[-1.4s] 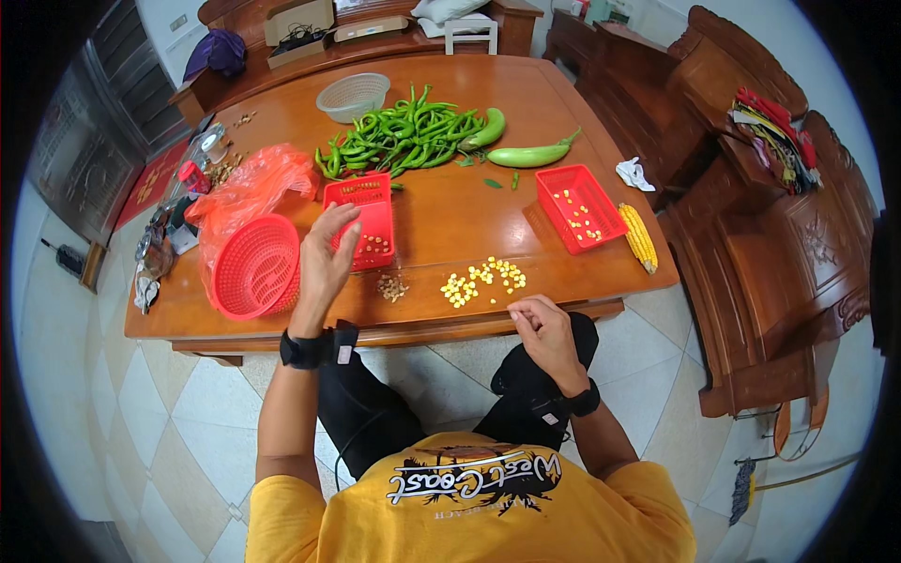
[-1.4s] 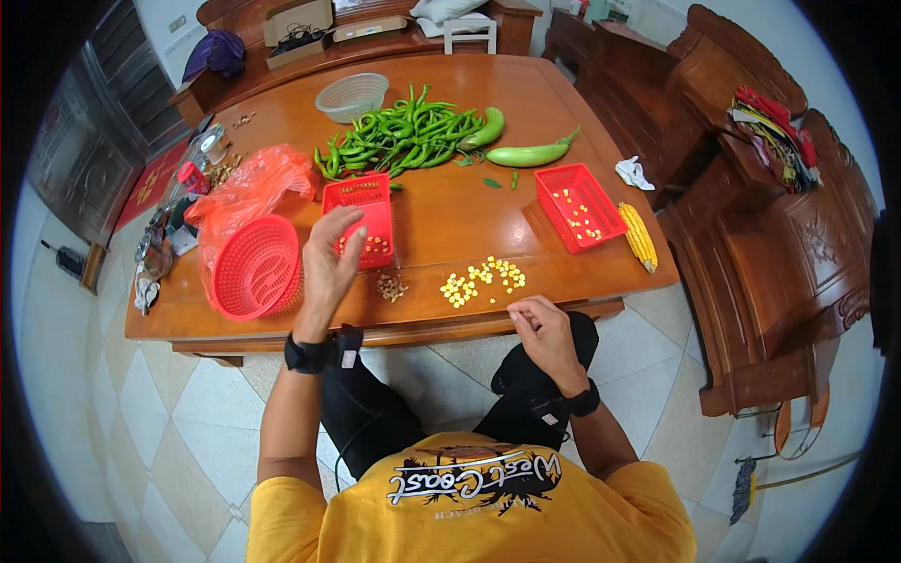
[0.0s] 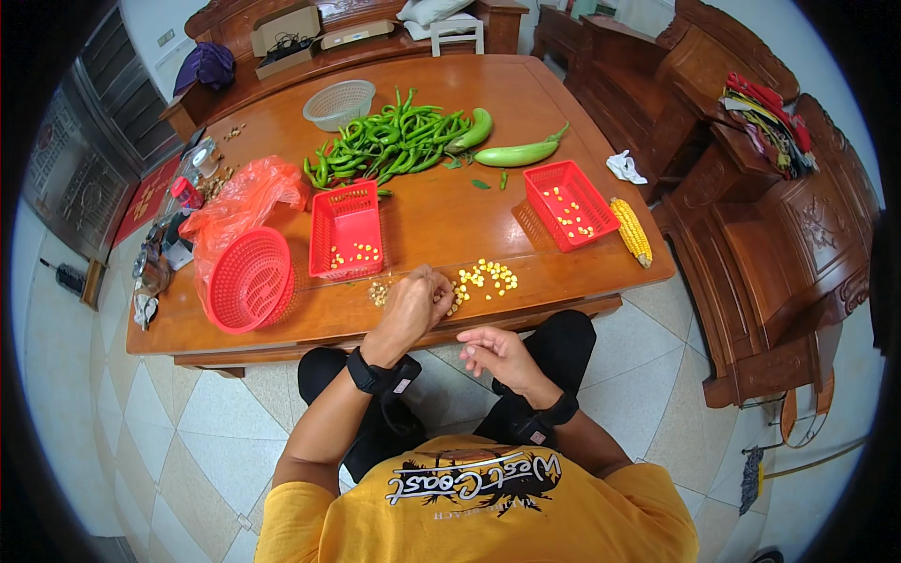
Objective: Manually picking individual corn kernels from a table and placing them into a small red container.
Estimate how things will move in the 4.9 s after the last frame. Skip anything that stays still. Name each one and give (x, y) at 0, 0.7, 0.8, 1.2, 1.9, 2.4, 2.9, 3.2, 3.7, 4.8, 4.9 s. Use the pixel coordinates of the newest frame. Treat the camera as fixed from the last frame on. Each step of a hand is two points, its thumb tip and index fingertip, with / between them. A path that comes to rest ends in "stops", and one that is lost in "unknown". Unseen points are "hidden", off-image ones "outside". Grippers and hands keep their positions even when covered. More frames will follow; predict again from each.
left hand: (446, 296)/(444, 292) (475, 341)/(476, 330) (471, 339)/(470, 328) (460, 345)/(458, 337) (468, 348)/(467, 346) (460, 333)/(471, 334) (451, 316)/(472, 330) (427, 312)/(443, 309) (361, 242)/(360, 224) (462, 330)/(476, 327) (461, 329)/(476, 326)
right hand: (469, 349)/(459, 336) (499, 339)/(485, 328) (508, 335)/(497, 322) (600, 214)/(588, 203) (518, 285)/(515, 272) (534, 285)/(527, 274) (463, 339)/(461, 328) (484, 329)/(484, 320) (507, 314)/(507, 307) (490, 311)/(486, 298) (486, 317)/(482, 304)

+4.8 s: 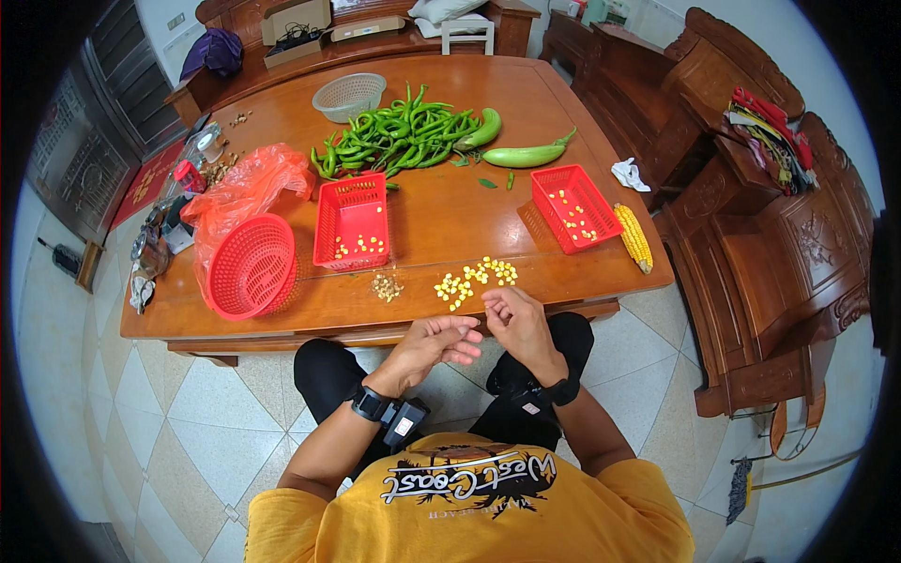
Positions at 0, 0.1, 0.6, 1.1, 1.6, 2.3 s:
left hand: (463, 327)/(477, 324) (462, 326)/(476, 324) (448, 312)/(469, 322) (391, 251)/(389, 234) (449, 312)/(446, 306) (472, 344)/(473, 331)
right hand: (491, 309)/(488, 296) (487, 314)/(485, 301) (481, 322)/(480, 312) (501, 307)/(503, 300) (470, 342)/(462, 334) (483, 338)/(469, 334)

